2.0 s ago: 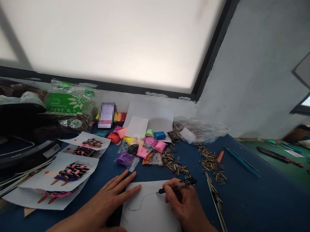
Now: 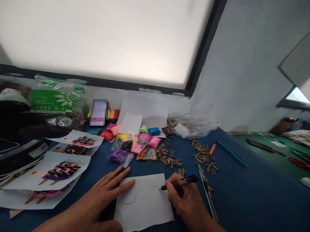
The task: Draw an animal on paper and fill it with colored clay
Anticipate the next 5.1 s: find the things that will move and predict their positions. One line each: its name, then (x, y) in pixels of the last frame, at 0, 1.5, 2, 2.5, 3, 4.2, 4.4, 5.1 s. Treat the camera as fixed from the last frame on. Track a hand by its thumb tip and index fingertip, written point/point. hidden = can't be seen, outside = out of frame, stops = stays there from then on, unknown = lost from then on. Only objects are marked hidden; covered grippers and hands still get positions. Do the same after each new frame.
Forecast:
black pen: (179, 183) (184, 187) (184, 187) (176, 201) (152, 209) (150, 208) (151, 209) (158, 214)
left hand: (115, 226)/(133, 180) (118, 225)/(133, 180) (115, 227)/(131, 182) (116, 226)/(131, 177) (116, 231)/(133, 176) outside/(133, 176) stops
right hand: (165, 180)/(170, 195) (169, 186)/(173, 199) (170, 188)/(174, 199) (160, 200)/(157, 200) (137, 210)/(136, 212) (137, 210)/(135, 212) (137, 211)/(135, 214) (145, 216)/(142, 220)

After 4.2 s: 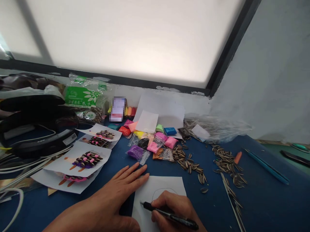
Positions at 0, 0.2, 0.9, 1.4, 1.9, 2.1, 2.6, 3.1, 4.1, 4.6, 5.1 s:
black pen: (169, 215) (169, 215) (177, 222) (183, 225) (191, 216) (191, 220) (181, 216) (181, 215) (191, 210) (194, 201) (197, 194)
left hand: (135, 231)/(149, 175) (136, 230)/(148, 176) (135, 230)/(148, 176) (133, 230)/(149, 176) (135, 230)/(147, 176) (133, 230)/(151, 180) (134, 230)/(153, 181) (133, 229)/(153, 182) (128, 230)/(150, 181) (130, 229)/(148, 180) (130, 228)/(150, 182)
right hand: (155, 214)/(152, 215) (155, 214)/(153, 217) (163, 222)/(160, 225) (168, 225)/(169, 228) (172, 213)/(162, 204) (174, 216)/(162, 214) (161, 216)/(166, 220) (163, 216)/(169, 220) (175, 215)/(183, 217) (184, 205)/(192, 213) (188, 200)/(194, 205)

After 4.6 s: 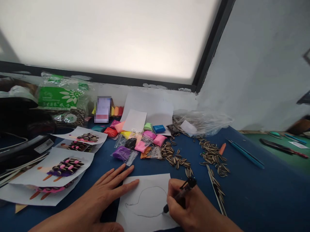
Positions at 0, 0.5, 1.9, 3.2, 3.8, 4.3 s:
black pen: (179, 195) (183, 188) (181, 192) (188, 180) (185, 185) (189, 182)
left hand: (117, 231)/(136, 180) (117, 231)/(138, 181) (115, 231)/(139, 180) (120, 228)/(139, 181) (123, 228)/(139, 180) (120, 223)/(138, 179)
right hand: (169, 200)/(177, 208) (174, 195)/(179, 199) (171, 199)/(177, 203) (175, 183)/(182, 190) (174, 188)/(182, 195) (174, 183)/(181, 193)

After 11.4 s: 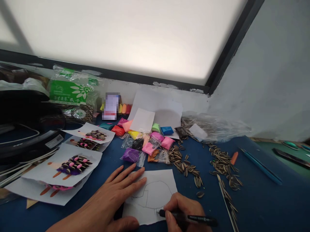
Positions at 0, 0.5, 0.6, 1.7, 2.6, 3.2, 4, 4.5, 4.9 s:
black pen: (186, 218) (186, 218) (185, 218) (194, 212) (192, 213) (193, 212) (193, 211) (193, 207) (194, 206)

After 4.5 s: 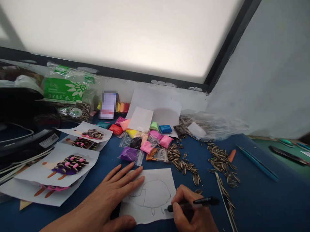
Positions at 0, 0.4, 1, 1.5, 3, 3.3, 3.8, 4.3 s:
black pen: (192, 204) (192, 204) (202, 198) (194, 201) (197, 178) (200, 179) stops
white paper with animal sketch: (149, 195) (149, 195) (149, 195) (149, 195) (149, 195) (155, 195) (156, 197) (156, 200)
left hand: (134, 221)/(148, 176) (134, 219)/(148, 176) (132, 218)/(148, 176) (131, 220)/(150, 184) (130, 175)/(141, 162) (140, 215)/(151, 185) (142, 223)/(156, 179) (129, 178)/(139, 163)
right hand: (174, 202)/(175, 209) (175, 198)/(173, 208) (180, 190)/(180, 201) (183, 184)/(171, 178) (203, 192)/(186, 182) (191, 187)/(183, 179) (204, 192)/(190, 184) (180, 195)/(181, 205)

